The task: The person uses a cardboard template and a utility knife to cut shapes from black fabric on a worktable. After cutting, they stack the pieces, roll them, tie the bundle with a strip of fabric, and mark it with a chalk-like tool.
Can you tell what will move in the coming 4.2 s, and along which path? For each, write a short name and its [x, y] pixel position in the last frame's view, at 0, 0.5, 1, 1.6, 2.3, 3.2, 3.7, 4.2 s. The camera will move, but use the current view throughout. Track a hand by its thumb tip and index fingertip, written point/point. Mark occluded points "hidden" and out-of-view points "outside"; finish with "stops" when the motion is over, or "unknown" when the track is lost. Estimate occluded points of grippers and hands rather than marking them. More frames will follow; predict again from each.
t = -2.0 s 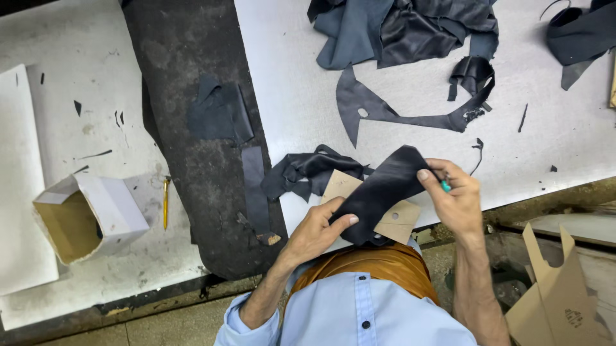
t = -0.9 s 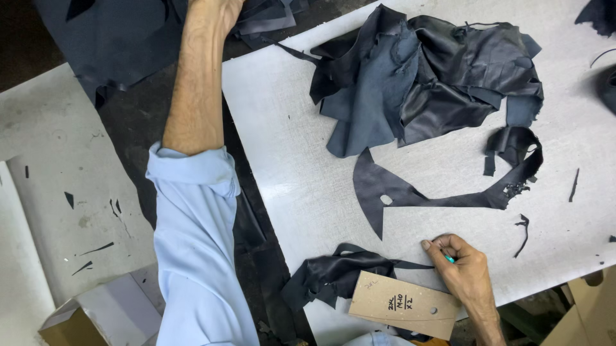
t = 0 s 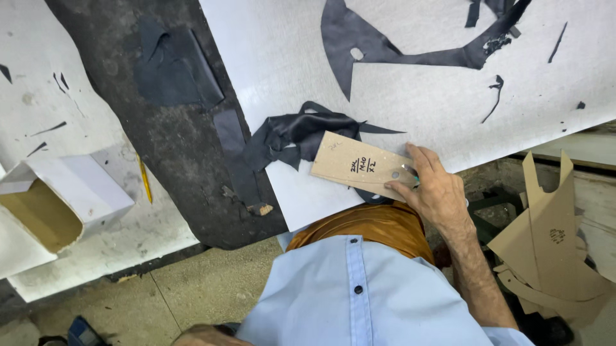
teal utility knife: [415, 177] [534, 138] [411, 159] [480, 131] [418, 130] hidden hidden hidden
wide cardboard template marked 2XL: [364, 166] [485, 91] [527, 82] stops
ragged black fabric scrap with thin tail: [300, 136] [322, 138] [364, 166] [389, 141] [384, 145] [408, 139] [394, 139] [401, 140]
left hand: outside [330, 171]/[322, 145] [350, 176]/[343, 160] [303, 151]/[312, 143] [373, 189]/[358, 137] [453, 202]/[453, 143] [335, 110]/[328, 104] [362, 169]/[359, 142]
right hand: [389, 186]/[409, 147] [504, 129]/[511, 128] [389, 157]/[401, 147] [485, 115]/[486, 100] [409, 119]/[424, 117] unknown

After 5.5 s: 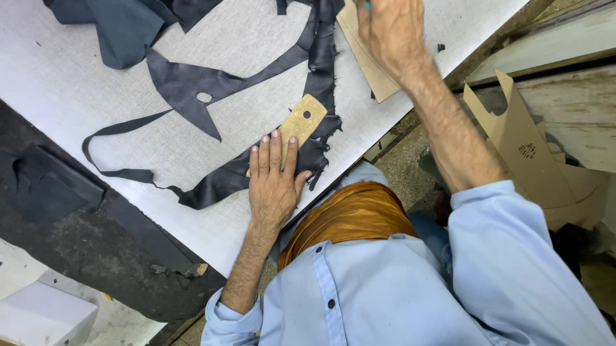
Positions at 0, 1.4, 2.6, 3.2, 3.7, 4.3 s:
teal utility knife: hidden [356, 120] [363, 122] [372, 113] [338, 136] [451, 12]
ragged black fabric scrap with thin tail: [284, 152] [253, 166] stops
left hand: [311, 173]/[293, 139] [304, 173]/[280, 143] [284, 186]/[273, 172] [266, 183]/[259, 168] [299, 162]/[318, 112] [287, 155]/[313, 117]

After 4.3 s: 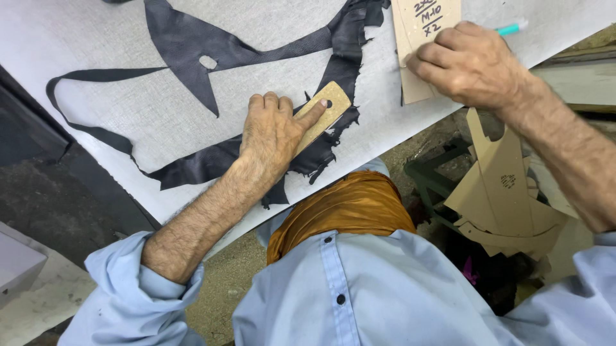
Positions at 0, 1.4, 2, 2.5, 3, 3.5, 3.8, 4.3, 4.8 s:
teal utility knife: [501, 32] hidden [320, 102] [338, 97] [356, 121] [376, 146] [374, 150] [372, 154] [370, 159]
narrow yellow template with hole: [310, 121] [310, 121] [310, 121] [310, 121] [310, 121] [310, 121] [310, 121] [310, 121] [274, 92]
left hand: [286, 140]/[322, 106] [312, 151]/[328, 98] [370, 181]/[336, 142] [365, 187]/[324, 152] [348, 180]/[317, 139] [303, 125]/[323, 102] [311, 113]/[346, 94] [309, 130]/[344, 96] [280, 115]/[267, 75]
right hand: [414, 67]/[409, 61] [376, 117]/[372, 105] [281, 151]/[269, 144] [299, 142]/[290, 136] [391, 87]/[394, 82] [355, 140]/[358, 132] [279, 181]/[276, 168] [307, 192]/[298, 177] [351, 151]/[360, 135]

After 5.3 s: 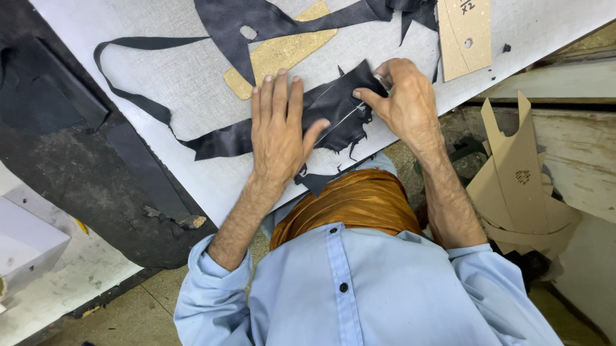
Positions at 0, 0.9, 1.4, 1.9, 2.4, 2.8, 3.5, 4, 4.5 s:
teal utility knife: [409, 134] [430, 124] [399, 112] [440, 88] [400, 113] hidden hidden [444, 78] hidden
ragged black fabric scrap with thin tail: [241, 137] [241, 137] [241, 137] [241, 137] [241, 137] [241, 137] [255, 135] [287, 136] [313, 118]
rectangular cut black fabric strip: [332, 104] [361, 149] [313, 178] [188, 229] [128, 171] stops
small jagged black fabric offcut: [346, 133] [387, 130] [374, 142] [413, 101] [371, 129] [375, 79] [367, 87] [406, 5] hidden
left hand: [326, 123]/[296, 81] [359, 153]/[351, 144] [311, 195]/[303, 202] [183, 201]/[194, 210] [119, 90]/[71, 94] [101, 85]/[69, 84] [217, 146]/[199, 125] [240, 135]/[249, 121] [301, 41]/[319, 36]
right hand: [360, 95]/[382, 76] [391, 136]/[392, 119] [365, 119]/[367, 111] [419, 81]/[421, 75] [375, 99]/[378, 94] [364, 114]/[380, 92] [349, 121]/[353, 114] [392, 26]/[395, 21] [392, 95]/[410, 75]

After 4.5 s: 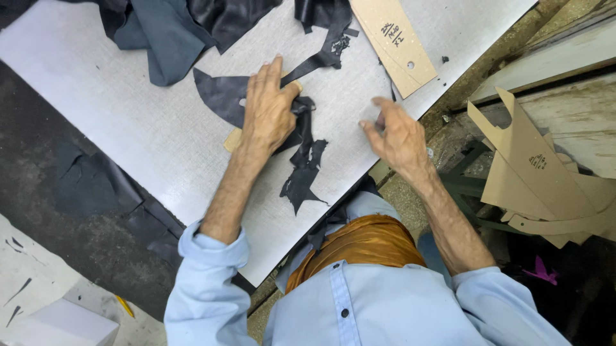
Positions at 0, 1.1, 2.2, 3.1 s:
wide cardboard template marked 2XL: [393, 38] outside outside outside
narrow yellow template with hole: [260, 117] [260, 117] [260, 117] [269, 69]
ragged black fabric scrap with thin tail: [303, 159] [396, 141] hidden hidden
curved black fabric scrap with hole: [236, 94] [353, 155] hidden hidden
long folded dark fabric piece: hidden outside [356, 46] outside
large crumpled black and blue-grey fabric: [183, 29] [183, 29] [183, 29] outside
left hand: [279, 104]/[293, 97] [397, 143]/[389, 133] [329, 100]/[292, 77] [277, 94]/[277, 96]
right hand: [367, 123]/[377, 103] outside [371, 8]/outside outside

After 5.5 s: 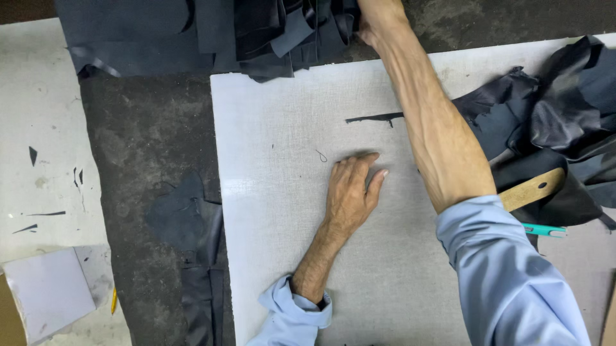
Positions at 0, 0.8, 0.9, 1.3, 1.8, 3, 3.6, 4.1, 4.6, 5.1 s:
stack of cut black fabric pieces: [289, 29] [390, 165] [401, 193] [414, 247] [411, 249] [399, 246] [397, 252] [389, 249] [401, 254] [424, 260]
left hand: [384, 173]/[375, 156] [414, 199]/[382, 154] [422, 226]/[390, 174] [402, 297]/[379, 240] [382, 270]/[375, 229] [364, 228]/[357, 203] [347, 210]/[347, 192] [334, 189]/[328, 181] [355, 226]/[341, 187] [397, 274]/[387, 223]
right hand: outside [418, 207]/[411, 198] [421, 241]/[412, 232] [418, 302]/[405, 297] [422, 316]/[417, 326] [453, 310]/[464, 300] [435, 293]/[433, 281] [436, 294]/[434, 282] [433, 291]/[434, 280] [441, 283]/[440, 272]

